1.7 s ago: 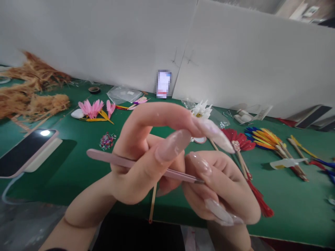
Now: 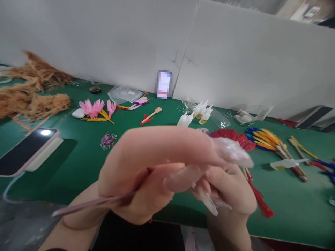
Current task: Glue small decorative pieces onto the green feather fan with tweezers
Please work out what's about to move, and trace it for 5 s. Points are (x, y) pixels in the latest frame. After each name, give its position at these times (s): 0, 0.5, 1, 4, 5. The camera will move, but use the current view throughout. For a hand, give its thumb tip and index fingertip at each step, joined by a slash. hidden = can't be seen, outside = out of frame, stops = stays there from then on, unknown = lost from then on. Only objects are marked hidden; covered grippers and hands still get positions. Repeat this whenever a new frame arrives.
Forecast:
right hand: (202, 162)/(204, 193) (204, 151)/(197, 183) (204, 155)/(200, 184) unknown

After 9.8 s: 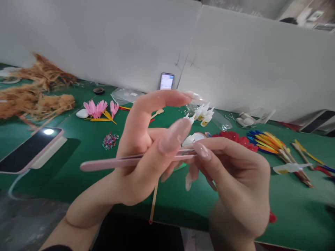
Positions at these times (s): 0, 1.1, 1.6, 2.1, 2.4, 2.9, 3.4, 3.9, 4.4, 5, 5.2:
pink tweezers: hidden hidden hidden (151, 186) (158, 183) (156, 152) (142, 124) (122, 158) (106, 145) (95, 139) (93, 147)
right hand: (193, 151)/(190, 153) (191, 163)/(185, 153) (197, 163)/(192, 153) (200, 153)/(191, 154) (206, 147)/(202, 153) (197, 141)/(192, 149) (191, 140)/(184, 140) (156, 152)/(149, 156) (130, 167)/(126, 175) (143, 175)/(138, 176) (150, 171)/(144, 174)

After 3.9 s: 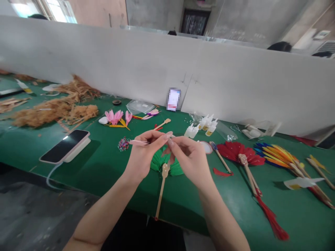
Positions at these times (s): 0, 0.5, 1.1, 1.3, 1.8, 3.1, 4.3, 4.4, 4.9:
pink tweezers: (147, 143) (126, 143) (118, 138) (119, 142) (164, 149) (161, 157) (164, 153) (167, 155) (162, 155)
glue bottle with yellow label: (193, 148) (193, 148) (193, 148) (193, 148) (193, 148) (193, 148) (193, 148) (193, 148) (198, 141)
tiny decorative rhinestone: hidden hidden hidden hidden hidden (176, 156) (174, 152) (174, 153) (169, 153)
left hand: (170, 135)/(169, 140) (129, 140)/(128, 140) (122, 138)/(120, 137) (134, 136)/(136, 144) (180, 154)/(177, 153) (173, 160)/(171, 160) (171, 148)/(170, 158) (170, 150)/(169, 162) (165, 151)/(164, 162)
right hand: (167, 140)/(162, 144) (148, 155)/(144, 161) (155, 165)/(151, 166) (160, 162)/(155, 165) (179, 151)/(176, 162) (177, 153)/(178, 165) (200, 146)/(209, 143) (189, 149)/(197, 145) (186, 145)/(190, 140)

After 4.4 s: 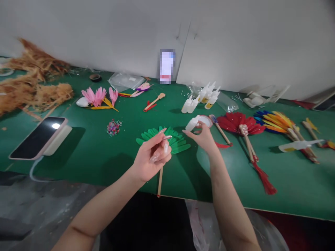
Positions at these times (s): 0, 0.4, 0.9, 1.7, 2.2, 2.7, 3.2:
pink tweezers: (161, 140) (155, 141) (152, 148) (153, 158) (155, 158) (154, 163) (149, 178)
glue bottle with yellow label: (192, 124) (199, 116) (255, 118) (244, 93) (219, 105) (219, 119) (259, 121)
tiny decorative rhinestone: (171, 137) (164, 137) (158, 139) (162, 149) (163, 150) (161, 156) (159, 169)
left hand: (166, 133)/(166, 149) (158, 135)/(158, 151) (152, 138)/(151, 157) (156, 150)/(153, 174) (157, 149)/(154, 174) (156, 154)/(152, 181) (153, 164)/(146, 203)
right hand: (188, 127)/(197, 121) (185, 123)/(190, 117) (224, 130)/(228, 109) unknown

